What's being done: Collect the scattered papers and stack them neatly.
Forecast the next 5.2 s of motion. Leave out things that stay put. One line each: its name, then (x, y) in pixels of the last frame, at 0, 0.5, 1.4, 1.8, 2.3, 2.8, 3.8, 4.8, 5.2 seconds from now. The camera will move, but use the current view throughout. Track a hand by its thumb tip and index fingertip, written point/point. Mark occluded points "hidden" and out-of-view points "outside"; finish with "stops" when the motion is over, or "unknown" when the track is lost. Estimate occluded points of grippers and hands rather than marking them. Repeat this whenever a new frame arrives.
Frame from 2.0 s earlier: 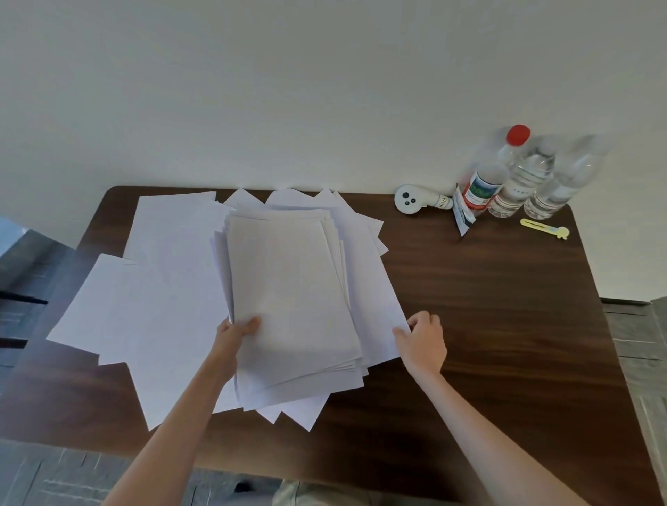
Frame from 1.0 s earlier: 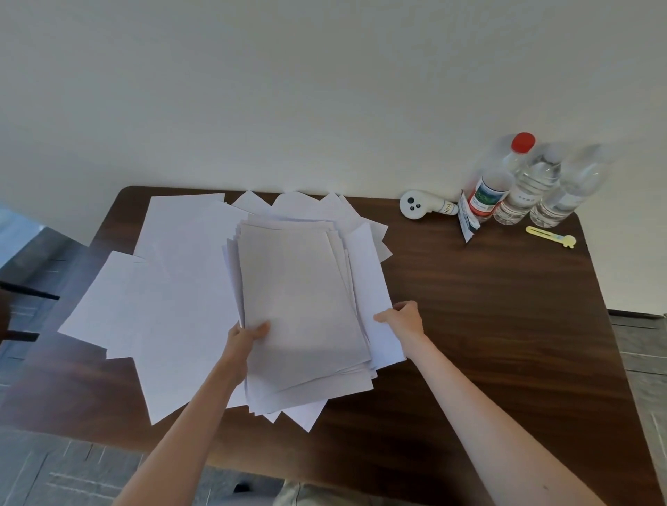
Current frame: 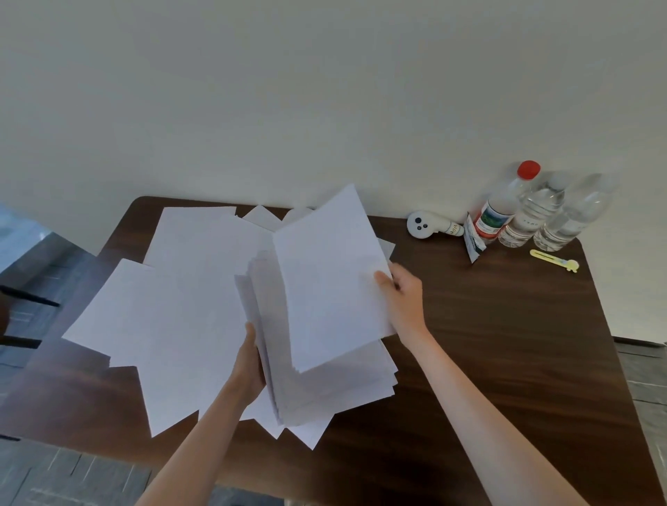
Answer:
stack of white papers: (323, 378) (315, 332) (304, 318) (275, 300) (254, 299) (259, 304) (265, 301) (266, 310) (273, 325)
white paper sheet: (333, 280) (320, 321) hidden hidden hidden hidden hidden hidden hidden
pair of white paper sheets: hidden hidden hidden hidden (190, 277) (195, 255) (205, 236) (145, 160) (226, 263)
left hand: (251, 320)/(283, 325) (285, 333)/(294, 337) (268, 329)/(276, 328) (236, 307)/(240, 304) (183, 299)/(170, 307) (194, 281)/(180, 286) (194, 243)/(198, 247) (96, 151)/(105, 155) (194, 231)/(197, 236)
right hand: (378, 275)/(383, 291) (375, 327)/(375, 327) (345, 309)/(339, 307) (308, 310)/(309, 301) (279, 314)/(281, 305) (280, 317)/(284, 309) (288, 315)/(292, 307) (292, 313)/(299, 306) (322, 300)/(306, 302)

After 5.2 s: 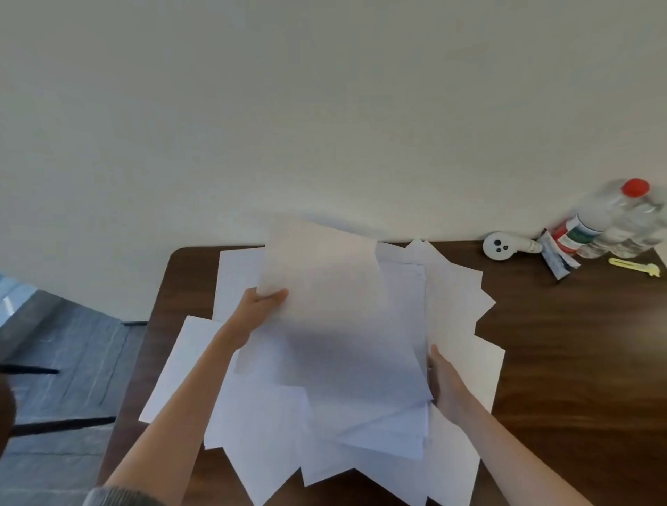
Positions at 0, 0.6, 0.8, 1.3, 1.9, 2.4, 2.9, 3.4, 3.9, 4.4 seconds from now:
stack of white papers: (380, 381) (372, 373) (372, 358) (375, 362) (372, 356) (372, 357) (368, 362) (376, 357) (376, 350) (369, 356)
pair of white paper sheets: (328, 323) (352, 304) (314, 279) (302, 289) (364, 356) hidden hidden hidden hidden hidden
white paper sheet: hidden hidden hidden hidden hidden hidden (264, 378) (267, 370) (257, 356) (244, 276)
left hand: (287, 292)/(289, 298) (320, 278)/(325, 294) (290, 263)/(300, 273) (273, 273)/(279, 280) (321, 336)/(303, 325) (312, 340)/(304, 326) (280, 357)/(267, 320) (280, 348)/(271, 326) (243, 326)/(240, 328) (195, 281)/(188, 293)
right hand: (432, 346)/(409, 349) (403, 371)/(406, 365) (405, 368)/(409, 363) (407, 366)/(406, 363) (416, 346)/(415, 352) (405, 375)/(406, 357) (408, 376)/(404, 359) (414, 372)/(410, 355) (412, 369)/(411, 355) (406, 377)/(404, 360)

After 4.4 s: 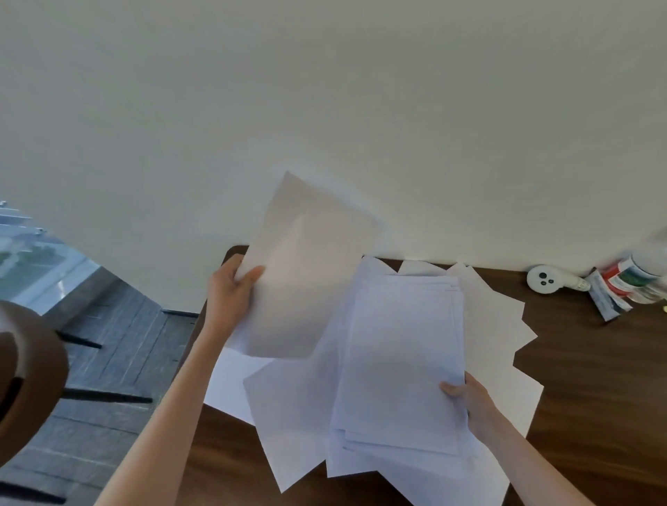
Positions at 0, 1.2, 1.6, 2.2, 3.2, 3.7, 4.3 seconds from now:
stack of white papers: (402, 365) (403, 359) (382, 369) (341, 367) (337, 362) (344, 362) (357, 355)
white paper sheet: hidden hidden hidden (448, 333) (450, 337) (450, 347) (439, 374)
left hand: (259, 268)/(252, 278) (359, 354)/(356, 354) (349, 377)/(349, 371) (314, 377)/(308, 371) (314, 374)/(304, 366) (320, 374)/(314, 366) (332, 366)/(327, 359)
right hand: (439, 390)/(437, 374) (435, 379)/(434, 371) (420, 383)/(415, 367) (446, 390)/(476, 382) (487, 384)/(503, 376) (478, 392)/(482, 387) (461, 373)/(464, 374)

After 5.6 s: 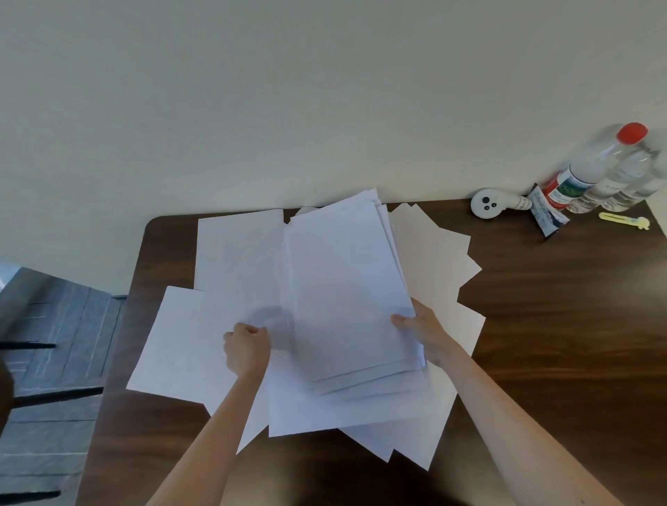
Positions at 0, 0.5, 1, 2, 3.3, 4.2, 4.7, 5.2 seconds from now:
stack of white papers: (349, 297) (374, 318) (385, 310) (384, 324) (374, 313) (375, 318) (380, 314) (370, 317)
white paper sheet: (344, 402) (344, 402) (338, 413) (297, 356) (248, 254) (375, 316) hidden hidden
left hand: (260, 331)/(256, 334) (258, 356)/(246, 358) (284, 355)/(272, 368) (269, 328)/(266, 343) (159, 221)/(162, 227) (332, 377)/(370, 371) (348, 362)/(354, 333) (321, 302)/(317, 293)
right hand: (392, 320)/(388, 298) (416, 346)/(415, 330) (420, 345)/(420, 327) (411, 347)/(414, 331) (391, 352)/(394, 340) (424, 329)/(398, 333) (403, 349)/(403, 336) (409, 350)/(403, 333)

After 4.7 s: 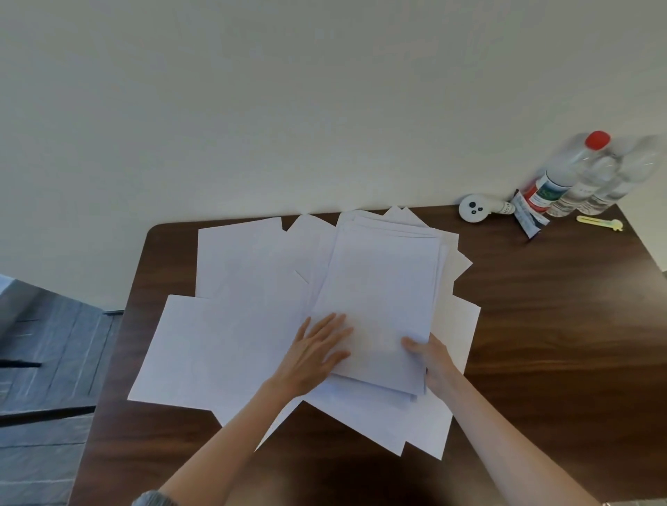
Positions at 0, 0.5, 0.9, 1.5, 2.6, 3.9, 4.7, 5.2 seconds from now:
stack of white papers: (377, 306) (368, 307) (363, 331) (355, 334) (321, 330) (313, 306) (302, 306) (304, 312)
white paper sheet: hidden (260, 386) (260, 386) (252, 376) (248, 364) hidden hidden hidden
few white paper sheets: hidden hidden hidden (422, 260) (422, 260) (408, 259) (413, 247) (382, 214)
left hand: (348, 350)/(352, 324) (321, 291)/(316, 287) (324, 301)/(335, 300) (252, 333)/(228, 315) (257, 315)/(279, 332) (275, 308)/(281, 300) (269, 308)/(269, 302) (273, 315)/(271, 310)
right hand: (400, 340)/(400, 328) (406, 337)/(400, 323) (390, 327)/(382, 328) (374, 332)/(381, 323) (340, 321)/(345, 318) (433, 303)/(446, 297) (404, 287)/(410, 287) (383, 238)/(400, 254)

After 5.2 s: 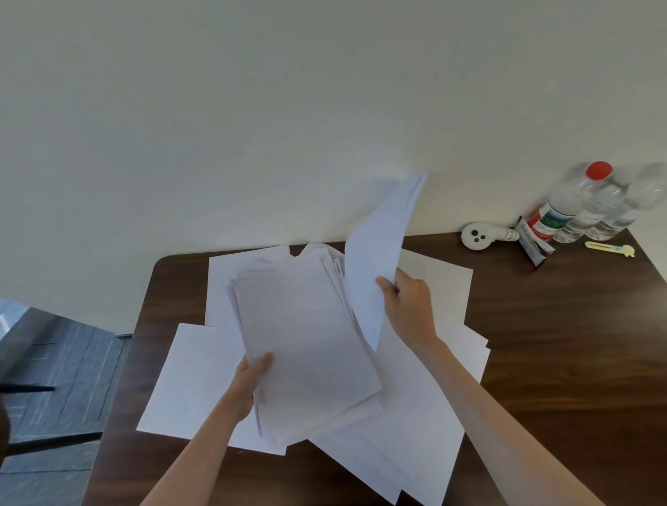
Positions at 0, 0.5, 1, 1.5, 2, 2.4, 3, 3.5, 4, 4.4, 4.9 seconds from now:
stack of white papers: (304, 347) (291, 357) (303, 346) (299, 348) (300, 346) (301, 351) (304, 343) (300, 365) (304, 345) (343, 368) (401, 362)
few white paper sheets: (377, 256) (331, 314) (311, 330) hidden hidden hidden hidden hidden hidden hidden hidden
white paper sheet: hidden hidden hidden (414, 386) (414, 386) (406, 379) (415, 380) (436, 354) (451, 341) (442, 352) (471, 356)
left hand: (274, 352)/(272, 346) (241, 339)/(274, 344) (265, 348)/(272, 347) (274, 353)/(276, 352) (275, 354)/(274, 352) (275, 356)/(274, 353) (279, 361)/(277, 359) (277, 393)/(275, 392) (272, 379)/(271, 381) (315, 396)/(313, 392) (375, 384)/(371, 382)
right hand: (381, 277)/(397, 296) (359, 311)/(361, 320) (362, 326)/(367, 329) (379, 316)/(381, 305) (401, 324)/(429, 302) (404, 330)/(423, 305) (436, 333)/(443, 333) (471, 329)/(485, 337) (498, 354)/(498, 353) (494, 369)/(495, 366) (482, 340)/(481, 350)

